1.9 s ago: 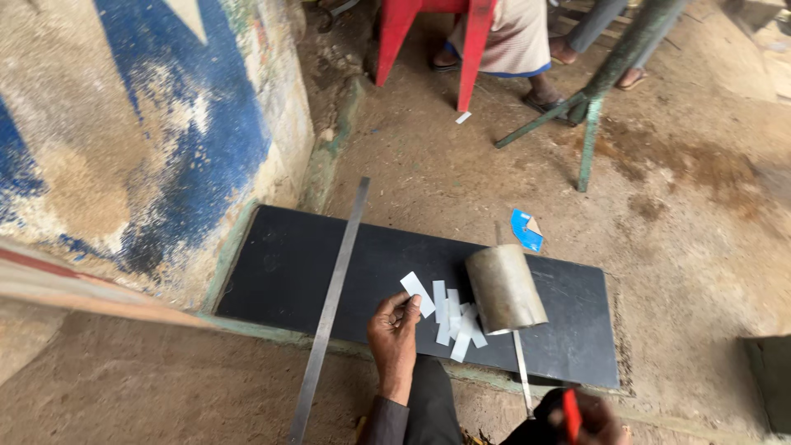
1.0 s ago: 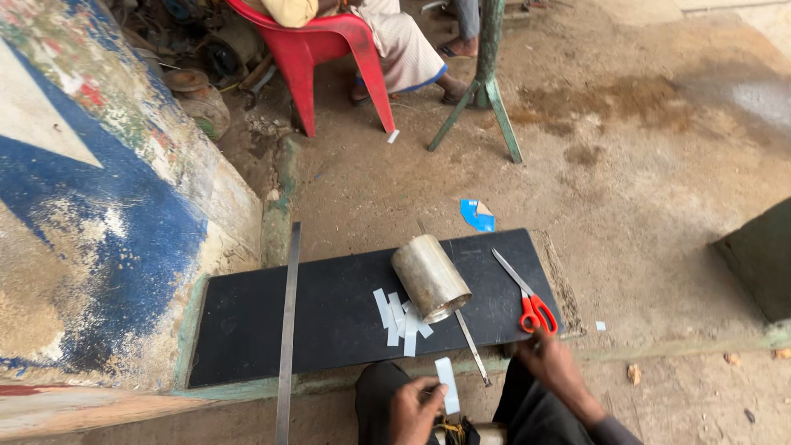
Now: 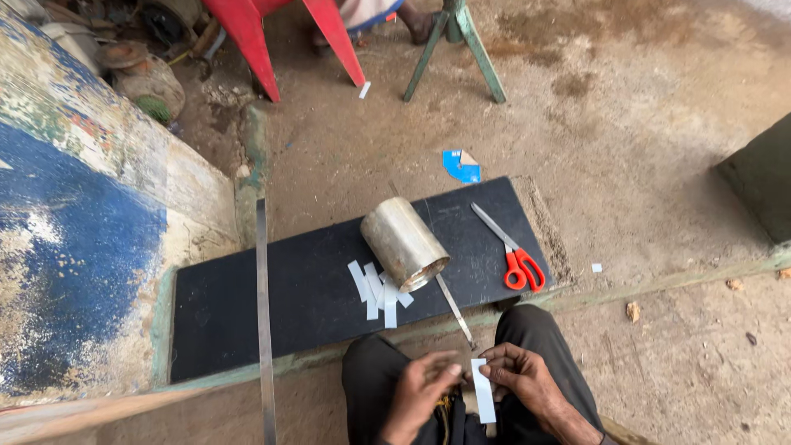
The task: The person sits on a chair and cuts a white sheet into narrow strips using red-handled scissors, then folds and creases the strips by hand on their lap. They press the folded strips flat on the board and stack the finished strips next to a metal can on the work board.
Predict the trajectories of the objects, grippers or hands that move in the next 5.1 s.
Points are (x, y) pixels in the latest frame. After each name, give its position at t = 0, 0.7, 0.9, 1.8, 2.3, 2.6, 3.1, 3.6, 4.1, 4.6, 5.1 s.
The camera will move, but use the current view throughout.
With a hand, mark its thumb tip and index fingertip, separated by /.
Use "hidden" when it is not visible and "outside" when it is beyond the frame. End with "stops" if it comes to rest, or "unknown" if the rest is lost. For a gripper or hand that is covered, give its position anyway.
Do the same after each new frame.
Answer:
narrow white strip: (483, 389) (497, 368) (497, 373) (484, 401) (487, 401) (486, 405) (483, 400) (486, 393) (487, 390) (481, 388) (476, 398)
left hand: (453, 368)/(453, 360) (430, 360)/(431, 357) (433, 355)/(436, 353) (470, 367)/(472, 371) (475, 369)/(477, 374) (475, 375)/(478, 372) (475, 378)/(474, 371) (478, 374)/(477, 367) (478, 369)/(477, 364) (472, 369)/(471, 363) (471, 370)/(470, 366)
right hand: (486, 366)/(481, 361) (499, 357)/(500, 349) (500, 355)/(499, 349) (482, 375)/(481, 373) (485, 374)/(483, 372) (486, 378)/(483, 374) (483, 379)/(482, 373) (488, 372)/(488, 366) (489, 368)/(487, 363) (482, 366)/(478, 360) (482, 370)/(478, 364)

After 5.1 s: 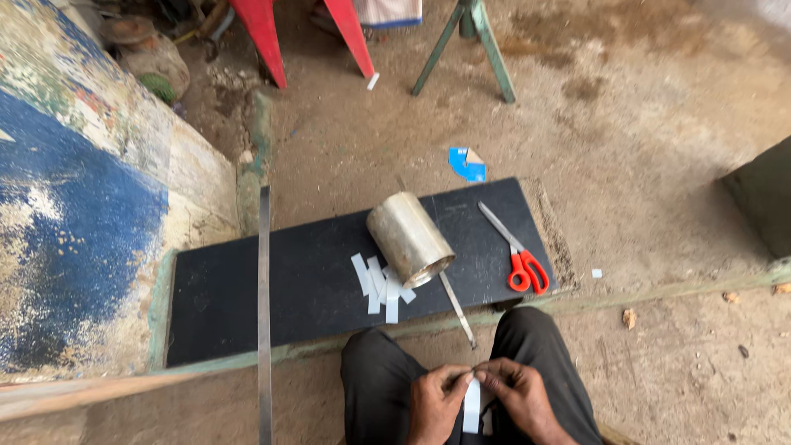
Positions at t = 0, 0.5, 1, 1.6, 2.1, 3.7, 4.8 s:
narrow white strip: (472, 404) (470, 393) (466, 395) (468, 398) (464, 392) (472, 406) (480, 378)
right hand: (479, 376)/(475, 370) (475, 377)/(472, 373) (473, 379)/(469, 369) (474, 380)/(471, 374) (474, 382)/(469, 377) (478, 390)/(476, 388) (472, 378)/(471, 361)

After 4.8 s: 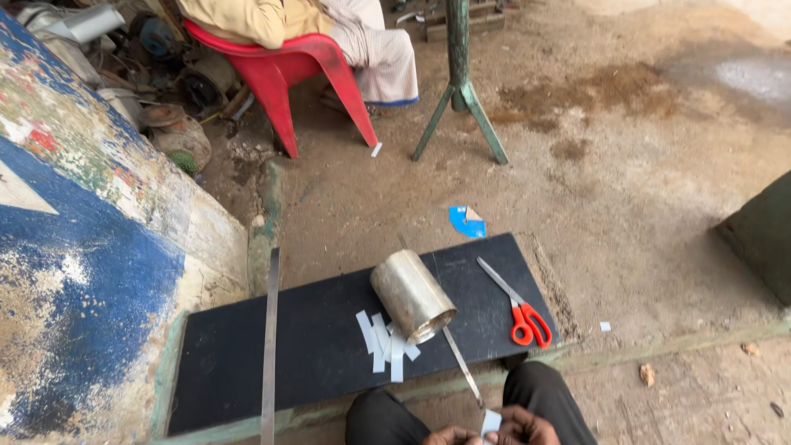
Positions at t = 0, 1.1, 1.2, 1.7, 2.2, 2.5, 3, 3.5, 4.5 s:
red-handled scissors: (518, 303) (518, 303) (518, 303) (518, 303) (518, 303) (518, 303) (518, 303) (521, 304) (571, 333)
narrow white strip: (491, 424) outside outside outside outside outside outside (464, 431) (487, 335)
left hand: (487, 432)/(485, 432) (481, 441)/(481, 442) outside outside/(492, 444) (492, 442)/outside outside outside (469, 424)/(469, 421) (529, 369)/(507, 329)
right hand: (481, 424)/(479, 406) (495, 444)/(488, 437) outside/(490, 442) outside/(501, 444) outside/(501, 440) outside (512, 444)/(502, 437) (497, 294)/(508, 274) (531, 312)/(534, 305)

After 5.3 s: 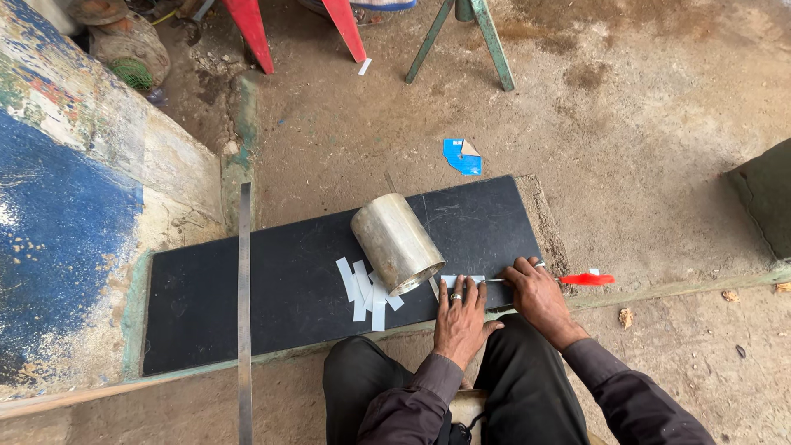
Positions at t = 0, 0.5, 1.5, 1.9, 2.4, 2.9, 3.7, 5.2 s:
red-handled scissors: (559, 279) (558, 278) (554, 264) (555, 263) (565, 269) (558, 265) (545, 265) (550, 252)
left hand: (508, 321)/(482, 275) (512, 323)/(483, 271) (513, 313)/(484, 265) (513, 311)/(484, 263) (513, 312)/(484, 264) (512, 312)/(483, 265) (512, 309)/(483, 266) (511, 305)/(483, 266)
right hand: (514, 281)/(501, 272) (504, 269)/(501, 259) (506, 268)/(490, 260) (509, 268)/(494, 258) (516, 270)/(499, 258) (511, 272)/(494, 263) stops

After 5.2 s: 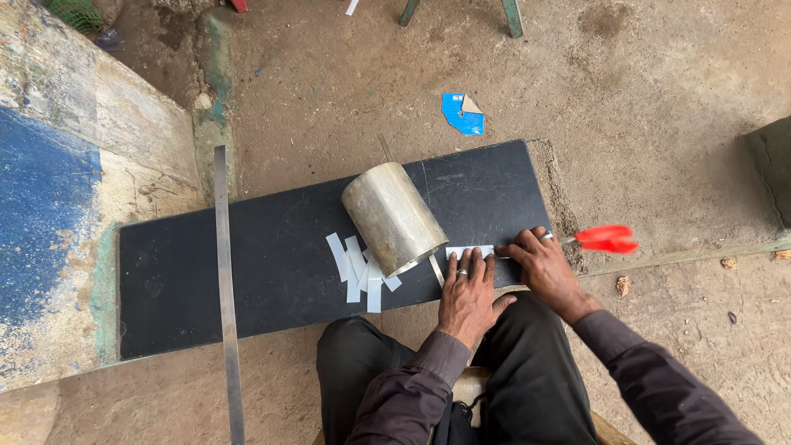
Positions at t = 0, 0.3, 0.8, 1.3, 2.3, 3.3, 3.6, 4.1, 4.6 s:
red-handled scissors: (567, 241) (569, 246) (571, 254) (593, 284) (647, 432) (599, 440) (616, 439) (604, 413) (639, 420)
narrow white strip: (470, 251) (471, 252) (472, 253) (472, 259) (533, 326) (551, 373) (558, 374) (542, 359) (549, 386)
left hand: (519, 296)/(489, 252) (518, 294)/(485, 251) (519, 291)/(487, 250) (517, 294)/(490, 253) (519, 316)/(519, 292) (512, 396)/(519, 365) (516, 394)/(519, 361) (506, 369)/(485, 318) (556, 394)/(546, 383)
right hand: (518, 271)/(498, 246) (519, 268)/(500, 250) (518, 272)/(499, 254) (542, 275)/(517, 262) (572, 359)/(577, 335) (578, 365)/(572, 377) (586, 372)/(575, 374) (583, 356)/(573, 349) (544, 393)/(556, 373)

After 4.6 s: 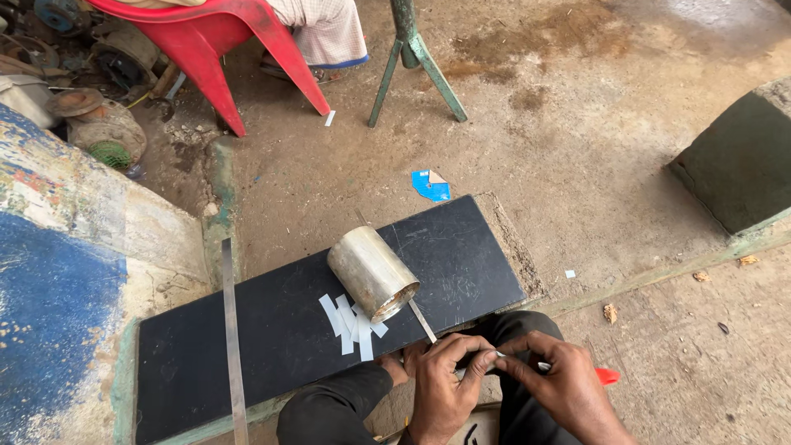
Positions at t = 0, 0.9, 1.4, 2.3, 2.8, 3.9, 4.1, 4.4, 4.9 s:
red-handled scissors: (575, 372) (539, 346) (551, 291) (541, 283) (540, 282) (534, 287) stops
narrow white strip: (497, 355) (451, 286) (455, 291) stops
left hand: (492, 349)/(491, 350) (470, 301)/(471, 284) (494, 324)/(470, 289) stops
right hand: (498, 366)/(508, 351) (508, 282)/(498, 272) (491, 289)/(486, 280) (481, 286)/(477, 279) stops

